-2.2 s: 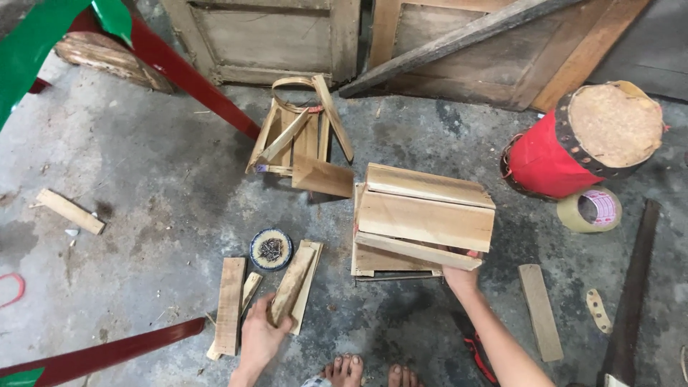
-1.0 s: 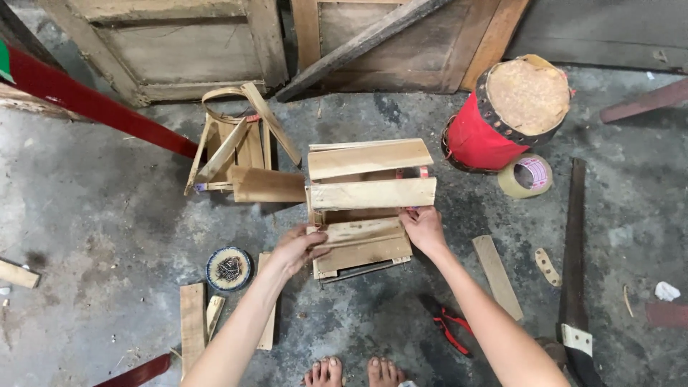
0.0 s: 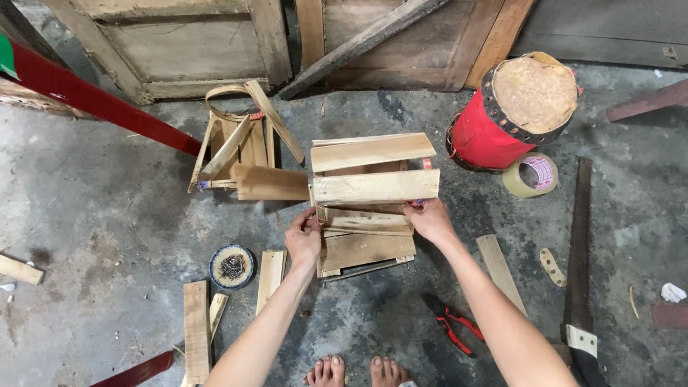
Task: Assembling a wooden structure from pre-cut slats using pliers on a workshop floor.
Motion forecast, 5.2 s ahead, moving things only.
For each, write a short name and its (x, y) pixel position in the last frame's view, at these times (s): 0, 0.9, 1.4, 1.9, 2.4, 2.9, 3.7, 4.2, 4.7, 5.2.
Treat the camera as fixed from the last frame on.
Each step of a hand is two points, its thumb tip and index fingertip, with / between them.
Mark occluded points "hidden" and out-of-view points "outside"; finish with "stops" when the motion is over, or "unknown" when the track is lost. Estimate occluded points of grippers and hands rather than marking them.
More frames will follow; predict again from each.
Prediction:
barrel-shaped wooden slat assembly: (374, 178) (378, 176) (380, 179) (379, 180) (382, 183) (382, 193) (383, 206) (371, 208) (373, 208) (381, 213)
right hand: (406, 208)/(409, 212) (404, 203)/(410, 205) (404, 206)/(408, 208) (405, 207)/(410, 213) (402, 210)/(408, 210) (401, 222)/(405, 218) (424, 234)/(427, 227) (429, 215)/(419, 212) (432, 215)/(422, 217) (439, 215)/(427, 218)

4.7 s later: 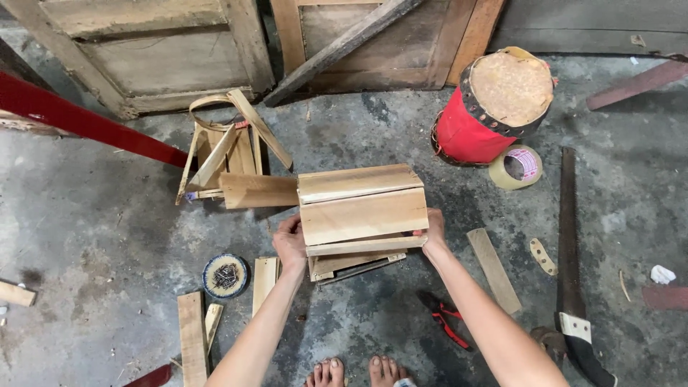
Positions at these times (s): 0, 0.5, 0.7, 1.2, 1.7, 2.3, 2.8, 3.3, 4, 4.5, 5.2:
barrel-shaped wooden slat assembly: (362, 210) (370, 214) (375, 212) (377, 211) (380, 210) (372, 215) (355, 214) (353, 218) (340, 210) (345, 193) (334, 201)
left hand: (303, 223)/(306, 215) (307, 221)/(305, 212) (307, 222)/(305, 211) (308, 223)/(304, 210) (311, 221)/(309, 215) (307, 219)/(306, 214) (300, 193)/(302, 192) (306, 180)/(307, 183) (301, 171)/(300, 172) (300, 157)/(302, 158) (302, 157)/(303, 157)
right hand: (422, 213)/(412, 215) (429, 212)/(417, 216) (434, 210)/(425, 211) (418, 208)/(408, 210) (397, 204)/(386, 208) (431, 217)/(420, 219) (407, 240)/(399, 234) (395, 241)/(396, 235) (399, 235)/(397, 230) (386, 240)/(395, 227) (400, 236)/(387, 233)

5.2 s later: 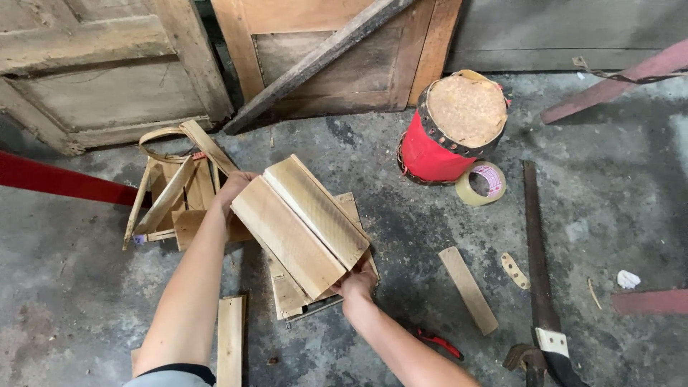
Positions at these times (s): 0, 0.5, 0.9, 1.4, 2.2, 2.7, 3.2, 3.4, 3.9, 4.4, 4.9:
barrel-shaped wooden slat assembly: (300, 225) (297, 221) (299, 222) (298, 223) (293, 229) (284, 248) (293, 244) (303, 225) stops
left hand: (263, 182)/(265, 182) (256, 183)/(265, 181) (255, 185)/(266, 185) (261, 186)/(267, 185) (254, 177)/(262, 170) (189, 216)/(205, 210) (294, 261)/(232, 254) (305, 237)/(244, 226) (306, 232)/(253, 224) (302, 234)/(250, 226) (309, 238)/(249, 228)
right hand: (369, 255)/(356, 252) (348, 261)/(353, 254) (350, 266)/(352, 256) (363, 264)/(352, 257) (354, 266)/(347, 258) (335, 260)/(337, 257) (361, 258)/(349, 260) (347, 263)/(349, 259) (345, 270)/(346, 262) (341, 285)/(335, 271) (342, 287)/(336, 273)

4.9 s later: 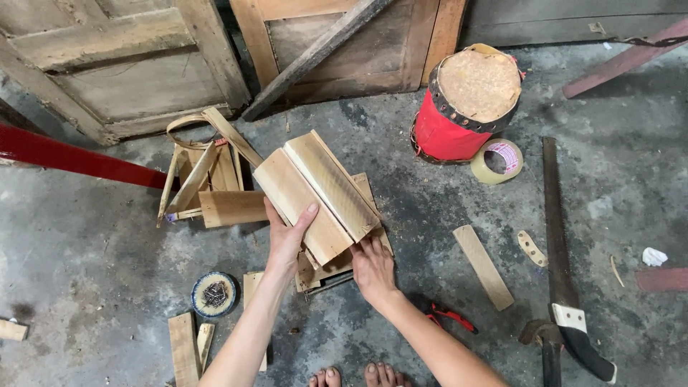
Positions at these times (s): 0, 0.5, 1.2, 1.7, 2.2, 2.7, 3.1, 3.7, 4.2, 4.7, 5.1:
barrel-shaped wooden slat assembly: (316, 199) (317, 196) (317, 195) (322, 196) (327, 194) stops
left hand: (322, 204)/(268, 199) (326, 201)/(269, 197) (327, 201)/(270, 195) (320, 203)/(267, 198) (298, 232)/(258, 223) (207, 306)/(200, 296) (224, 291)/(207, 285) (212, 291)/(206, 285) (197, 295)/(196, 285) (206, 290)/(205, 285) (207, 295)/(205, 287)

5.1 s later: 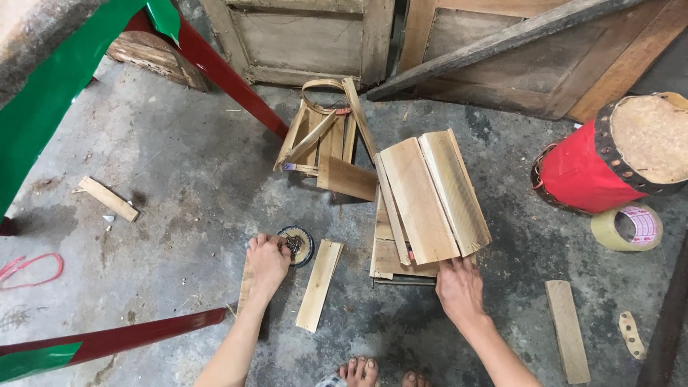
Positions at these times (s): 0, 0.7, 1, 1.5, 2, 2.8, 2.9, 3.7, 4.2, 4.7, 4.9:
left hand: (284, 249)/(284, 241) (291, 249)/(287, 239) (294, 247)/(287, 241) (283, 247)/(284, 243) (285, 246)/(288, 240) (399, 317)/(387, 319) (413, 313)/(402, 310) (414, 267)/(421, 263) (422, 265)/(422, 261) (428, 272)/(435, 267) (427, 275)/(434, 267)

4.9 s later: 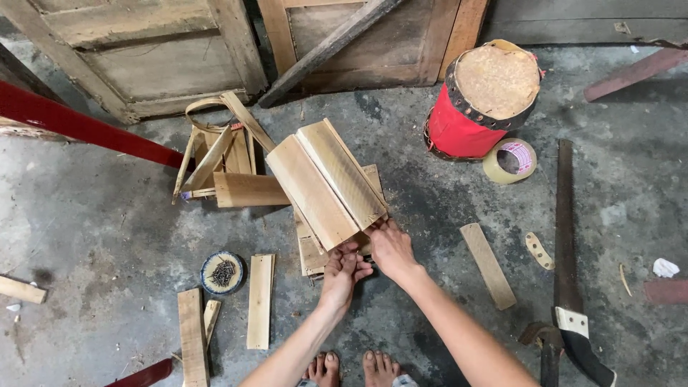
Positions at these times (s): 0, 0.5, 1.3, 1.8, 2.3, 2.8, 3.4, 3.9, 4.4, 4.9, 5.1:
left hand: (351, 255)/(356, 246) (353, 256)/(353, 249) (353, 249)/(343, 240) (352, 250)/(339, 233) (342, 245)/(334, 235) (341, 245)/(336, 238) (340, 241)/(333, 233) (355, 241)/(345, 231) (351, 243)/(347, 240) (345, 243)/(344, 245) (346, 239)/(344, 244)
right hand: (373, 241)/(370, 243) (377, 242)/(367, 229) (374, 241)/(365, 238) (378, 244)/(365, 236) (377, 238)/(363, 237) (376, 234)/(370, 241) (377, 243)/(374, 239) (374, 245)/(372, 239) (373, 240)/(371, 237) (368, 234)/(370, 241) (367, 229)/(369, 235)

